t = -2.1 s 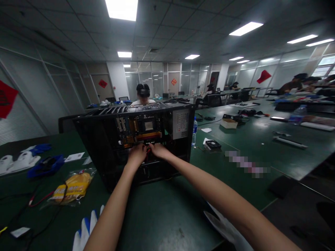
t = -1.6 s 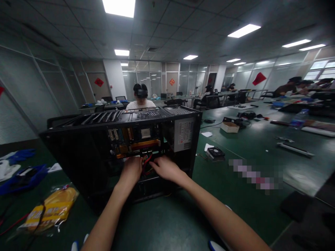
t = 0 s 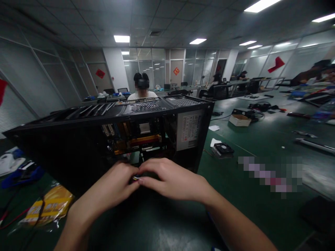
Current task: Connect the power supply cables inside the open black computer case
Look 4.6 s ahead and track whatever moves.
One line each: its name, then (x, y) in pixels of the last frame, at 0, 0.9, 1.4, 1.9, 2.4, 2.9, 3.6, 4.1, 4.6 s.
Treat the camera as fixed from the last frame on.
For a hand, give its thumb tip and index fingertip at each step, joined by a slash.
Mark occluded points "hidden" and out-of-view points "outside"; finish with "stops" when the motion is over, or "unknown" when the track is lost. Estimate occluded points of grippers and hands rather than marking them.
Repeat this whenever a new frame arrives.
multicolored power cable bundle with black connector: (136, 178) (140, 181) (143, 181) (149, 181) (147, 191) (140, 193) (131, 179) (132, 169) (148, 186)
right hand: (141, 181)/(139, 180) (154, 203)/(154, 205) unknown

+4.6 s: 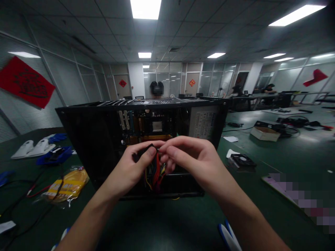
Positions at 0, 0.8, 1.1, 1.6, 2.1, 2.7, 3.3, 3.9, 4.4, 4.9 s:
multicolored power cable bundle with black connector: (156, 166) (176, 159) (178, 157) (170, 160) (165, 157) (160, 160) (160, 160) (158, 158) stops
left hand: (155, 149)/(163, 142) (161, 153)/(161, 153) (159, 153)/(157, 158) (165, 156)/(165, 159) (157, 145)/(156, 148) (152, 153)/(152, 158) stops
right hand: (164, 151)/(155, 153) (179, 132)/(173, 151) (187, 128)/(182, 148) (174, 136)/(182, 156) (172, 133)/(171, 147) (163, 147)/(165, 151) (163, 150)/(164, 153) (159, 152)/(162, 157) unknown

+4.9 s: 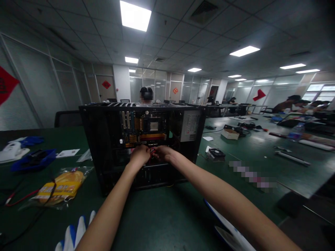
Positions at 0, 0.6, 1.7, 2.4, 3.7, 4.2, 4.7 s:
multicolored power cable bundle with black connector: (154, 153) (154, 152) (153, 149) (155, 156) (181, 184) (198, 130) (175, 136)
right hand: (155, 149)/(151, 151) (152, 148)/(151, 148) (156, 142)/(159, 152) (156, 157)/(159, 159) (187, 185)/(195, 189) (191, 131)/(188, 147) (170, 136)/(169, 150)

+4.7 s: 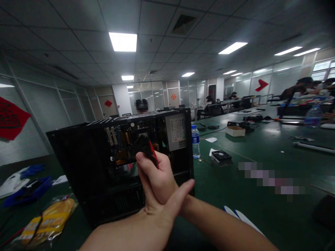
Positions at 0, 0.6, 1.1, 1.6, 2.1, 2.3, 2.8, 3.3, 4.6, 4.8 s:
multicolored power cable bundle with black connector: (149, 149) (154, 195) (157, 209) (154, 212) (155, 217) (152, 215) (154, 212) (155, 213) (157, 219) (157, 219)
left hand: outside/(183, 190) (154, 203)/(151, 203) (155, 212)/(156, 209) (149, 211)/(153, 216) (150, 211)/(155, 208) (149, 209)/(152, 204) (150, 210)/(152, 204) (149, 210)/(152, 206) (151, 214)/(156, 207) (151, 216)/(158, 210)
right hand: (136, 153)/(144, 168) (150, 190)/(152, 198) (155, 219)/(154, 213) (155, 206)/(153, 213) (156, 216)/(159, 219) (155, 212)/(154, 218) (157, 212)/(155, 216) (158, 205)/(157, 211) (158, 213)/(157, 218) (157, 215)/(157, 219)

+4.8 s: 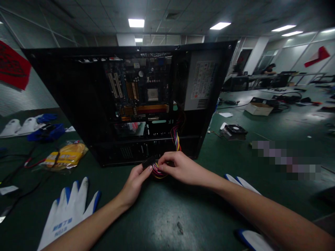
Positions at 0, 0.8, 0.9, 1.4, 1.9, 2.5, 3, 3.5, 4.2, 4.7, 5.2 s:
left hand: (152, 167)/(159, 164) (154, 167)/(161, 168) (153, 166)/(159, 168) (156, 169)/(159, 166) (157, 169)/(158, 167) (157, 169)/(155, 169) (157, 168)/(156, 167) (158, 168)/(158, 167) (159, 169)/(158, 168) (160, 170)/(160, 168) (161, 174)/(161, 175)
right hand: (158, 167)/(157, 170) (162, 160)/(163, 166) (163, 160)/(163, 165) (162, 164)/(159, 167) (161, 164)/(160, 170) (161, 173)/(157, 176) (161, 171)/(157, 172) (161, 169)/(158, 172) (162, 166)/(159, 170) (161, 168)/(157, 171) (161, 173)/(159, 176)

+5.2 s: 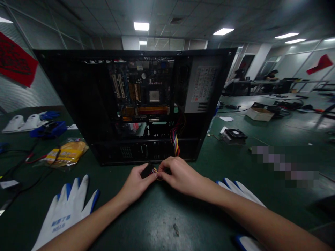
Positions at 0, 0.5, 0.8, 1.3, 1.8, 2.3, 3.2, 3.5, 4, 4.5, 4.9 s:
left hand: (160, 174)/(160, 175) (158, 168)/(160, 171) (158, 169)/(160, 172) (158, 173)/(160, 175) (155, 169)/(157, 171) (158, 170)/(159, 171) (159, 170)/(160, 172) (159, 168)/(160, 168) (157, 167)/(157, 167) stops
right hand: (160, 173)/(158, 176) (162, 166)/(161, 170) (162, 167)/(158, 170) (162, 171)/(157, 172) (160, 169)/(156, 170) (160, 168)/(157, 171) (160, 171)/(158, 176) (161, 166)/(161, 170) (160, 165)/(159, 167) (159, 165)/(159, 167) (158, 166)/(157, 169)

